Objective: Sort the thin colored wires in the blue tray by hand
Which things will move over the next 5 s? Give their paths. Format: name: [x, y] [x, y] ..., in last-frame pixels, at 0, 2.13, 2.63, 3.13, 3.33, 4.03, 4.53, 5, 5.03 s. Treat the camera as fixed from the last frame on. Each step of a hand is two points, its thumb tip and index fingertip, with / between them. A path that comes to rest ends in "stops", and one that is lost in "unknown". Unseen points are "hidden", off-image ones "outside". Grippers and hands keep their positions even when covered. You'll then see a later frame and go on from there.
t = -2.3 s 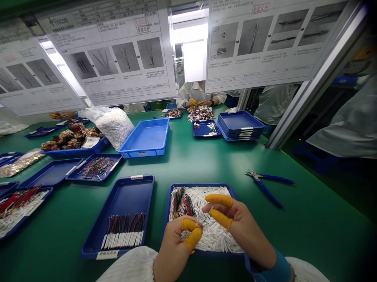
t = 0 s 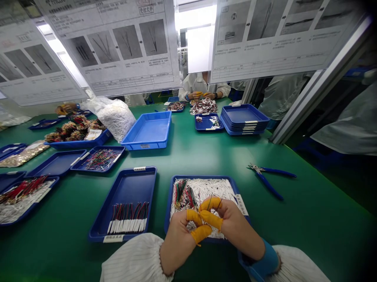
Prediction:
thin colored wire bundle: [201, 215] [105, 234] hidden hidden hidden hidden hidden hidden hidden
left hand: [212, 228]/[210, 227] [98, 234]/[103, 231] [94, 237]/[104, 218] [95, 234]/[107, 221] [97, 232]/[108, 220] [181, 203]/[187, 207] [181, 208]/[186, 213] [183, 202]/[186, 201] [184, 204]/[188, 202]

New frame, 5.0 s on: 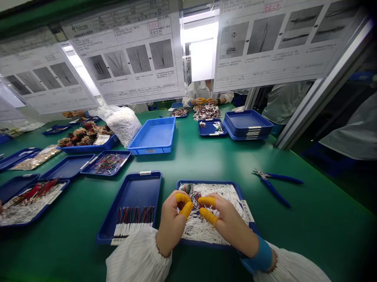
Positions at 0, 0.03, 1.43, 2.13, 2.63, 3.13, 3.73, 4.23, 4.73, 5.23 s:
thin colored wire bundle: [195, 204] [196, 204] [212, 212] [213, 213] [212, 216] [213, 221] [207, 213] [208, 208] stops
left hand: [188, 206]/[192, 205] [190, 208]/[193, 206] [215, 224]/[214, 233] [214, 222]/[214, 229] [216, 230]/[216, 240] [216, 230]/[217, 239] [206, 217]/[209, 220] [207, 215]/[209, 213] [210, 219]/[214, 220] [210, 218]/[215, 217]
right hand: [202, 210]/[198, 205] [202, 210]/[198, 205] [215, 196]/[216, 197] [214, 198]/[215, 202] [212, 200]/[211, 200] [214, 207]/[213, 205] [217, 214]/[212, 212] [213, 205]/[213, 202] [211, 208]/[205, 194] [213, 208]/[203, 193]

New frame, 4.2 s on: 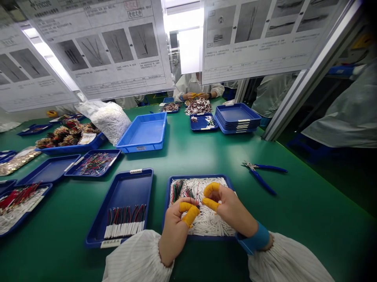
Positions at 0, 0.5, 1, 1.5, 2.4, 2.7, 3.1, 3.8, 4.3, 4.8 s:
thin colored wire bundle: [199, 203] [198, 204] [199, 204] [202, 203] [205, 205] stops
small white sleeve tubes: [204, 198] [205, 196] [205, 195] [212, 189] stops
left hand: [198, 210]/[200, 208] [200, 214]/[205, 214] [201, 212]/[205, 211] [200, 214]/[204, 211] [205, 220]/[208, 226] stops
right hand: [203, 200]/[203, 196] [202, 202]/[196, 189] [204, 202]/[194, 188] [214, 185]/[212, 181] [213, 187]/[211, 183] [213, 188]/[211, 183] stops

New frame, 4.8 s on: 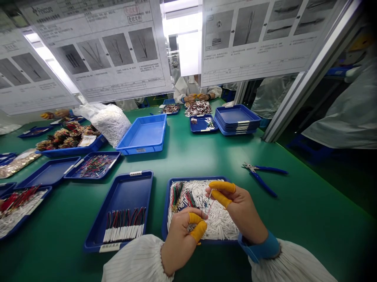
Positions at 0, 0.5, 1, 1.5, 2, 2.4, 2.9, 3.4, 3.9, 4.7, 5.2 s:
small white sleeve tubes: [211, 193] [215, 191] [216, 191] [217, 189] [216, 191] [211, 196] [214, 194] [211, 199] hidden hidden hidden
left hand: [205, 224]/[209, 229] [204, 221]/[208, 224] [204, 221]/[209, 223] [203, 221]/[208, 225] [205, 221]/[209, 224] [204, 220]/[208, 225] [206, 230]/[207, 236] [207, 231]/[208, 239] [204, 220]/[208, 222] [203, 222]/[205, 218] [206, 223]/[208, 228]
right hand: [211, 192]/[210, 187] [217, 184]/[214, 183] [218, 184]/[214, 182] [218, 184]/[214, 178] [218, 186]/[213, 184] [210, 193]/[205, 187] [216, 187]/[213, 185] [213, 191]/[210, 189] [207, 198]/[203, 188] [202, 203]/[202, 203] [198, 208]/[200, 210]

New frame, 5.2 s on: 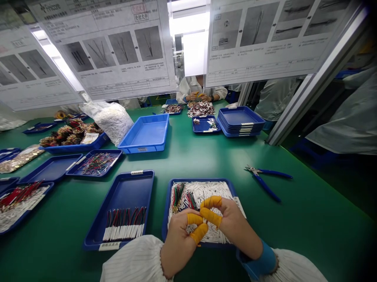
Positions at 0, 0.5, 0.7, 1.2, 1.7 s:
right hand: [200, 210]/[202, 213] [198, 217]/[200, 217] [200, 210]/[198, 212] [203, 210]/[209, 217] [206, 215]/[209, 220]

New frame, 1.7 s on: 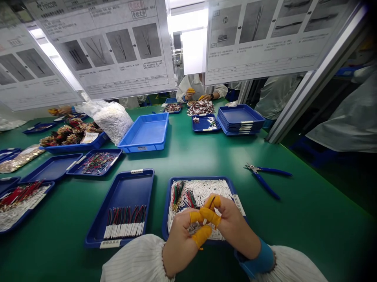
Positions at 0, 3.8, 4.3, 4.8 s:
left hand: [212, 226]/[213, 227] [216, 254]/[227, 246] outside [299, 189]/[274, 167]

